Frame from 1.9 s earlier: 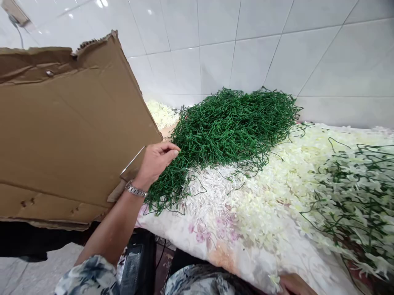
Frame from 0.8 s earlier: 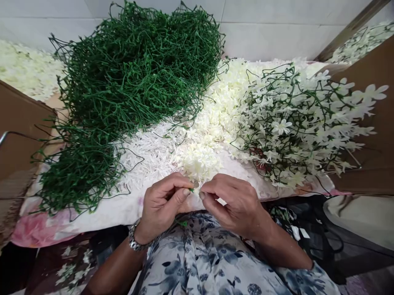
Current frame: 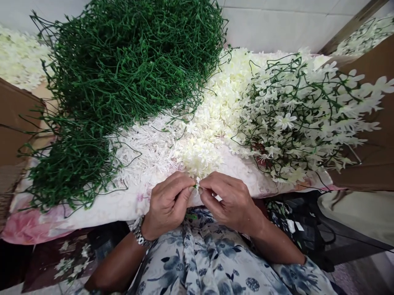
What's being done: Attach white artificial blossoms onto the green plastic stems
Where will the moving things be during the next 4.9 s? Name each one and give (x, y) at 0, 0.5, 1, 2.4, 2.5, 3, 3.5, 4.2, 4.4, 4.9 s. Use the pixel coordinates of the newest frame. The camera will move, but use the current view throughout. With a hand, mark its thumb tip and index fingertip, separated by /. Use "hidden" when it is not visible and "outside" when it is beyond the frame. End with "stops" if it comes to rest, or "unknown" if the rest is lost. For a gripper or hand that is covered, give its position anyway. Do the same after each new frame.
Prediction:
green plastic stem: (193, 188) (195, 188) (192, 187) (184, 191) (184, 192) (184, 192) (185, 192) (189, 191) (196, 192) (198, 192)
white artificial blossom: (198, 185) (200, 186) (196, 184) (190, 188) (189, 190) (188, 189) (189, 188) (193, 188) (199, 189) (202, 189)
left hand: (189, 186)/(198, 185) (191, 190)/(201, 188) (186, 187)/(195, 185) (184, 189)/(187, 191) (184, 191)/(187, 194) (182, 191)/(186, 198) (183, 191)/(188, 199) (190, 192)/(194, 195) (196, 194)/(199, 195) (200, 194)/(199, 202)
right hand: (205, 188)/(198, 194) (205, 189)/(201, 194) (203, 189)/(198, 191) (199, 192)/(191, 184) (196, 194)/(190, 191) (195, 192)/(192, 197) (195, 193)/(192, 197) (200, 190)/(195, 194) (208, 193)/(201, 196) (210, 192)/(204, 195)

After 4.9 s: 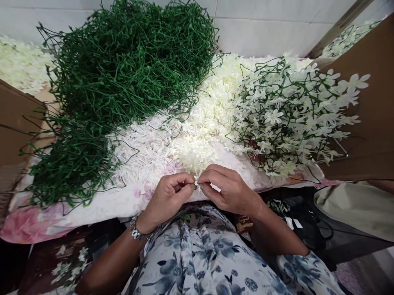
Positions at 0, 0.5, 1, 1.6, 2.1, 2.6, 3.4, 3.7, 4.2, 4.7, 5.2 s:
green plastic stem: (193, 185) (192, 189) (178, 191) (182, 184) (194, 184) (197, 187) stops
white artificial blossom: (196, 182) (195, 186) (171, 173) (165, 184) (179, 184) (179, 190) (184, 194) (188, 197) (188, 194) stops
white artificial blossom: hidden hidden hidden (221, 168) (217, 166) (204, 187) (201, 186) stops
left hand: (195, 187)/(194, 194) (193, 190)/(195, 198) (170, 181)/(172, 180) (184, 184)/(183, 186) (193, 184)/(195, 182) (194, 187)/(199, 186) (193, 188)/(197, 188) (191, 193)/(199, 189) (190, 192)/(199, 190) (190, 194)/(199, 193) (188, 192)/(196, 195)
right hand: (204, 183)/(199, 187) (202, 188)/(197, 190) (192, 193)/(185, 194) (222, 174)/(221, 174) (225, 168)/(222, 172) (210, 187)/(207, 189) (206, 188)/(203, 191) (207, 190)/(205, 193) (208, 188)/(205, 192) (207, 189)/(204, 192) (205, 193)/(202, 195)

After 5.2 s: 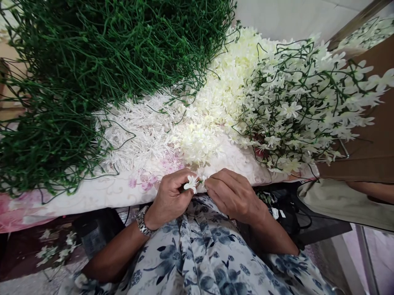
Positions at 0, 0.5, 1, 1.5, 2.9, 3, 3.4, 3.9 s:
green plastic stem: (199, 183) (199, 186) (193, 186) (187, 186) (194, 178) (193, 182) (197, 185) hidden
white artificial blossom: (191, 184) (194, 185) (196, 183) (192, 179) (198, 170) (196, 173) (191, 185) (189, 187)
white artificial blossom: (204, 180) (203, 182) (202, 181) (202, 180) (214, 169) (213, 172) (201, 181) (196, 182)
left hand: (191, 185)/(199, 188) (193, 185)/(199, 192) (194, 184)/(195, 193) (194, 182)/(199, 188) (209, 173)/(208, 182) (208, 175)/(207, 184) (197, 188)/(196, 198) (187, 190)/(183, 200)
right hand: (208, 187)/(206, 188) (209, 185)/(206, 189) (209, 183)/(204, 188) (207, 181)/(203, 185) (220, 168)/(217, 173) (218, 171)/(215, 175) (209, 182)/(205, 189) (201, 185)/(200, 193)

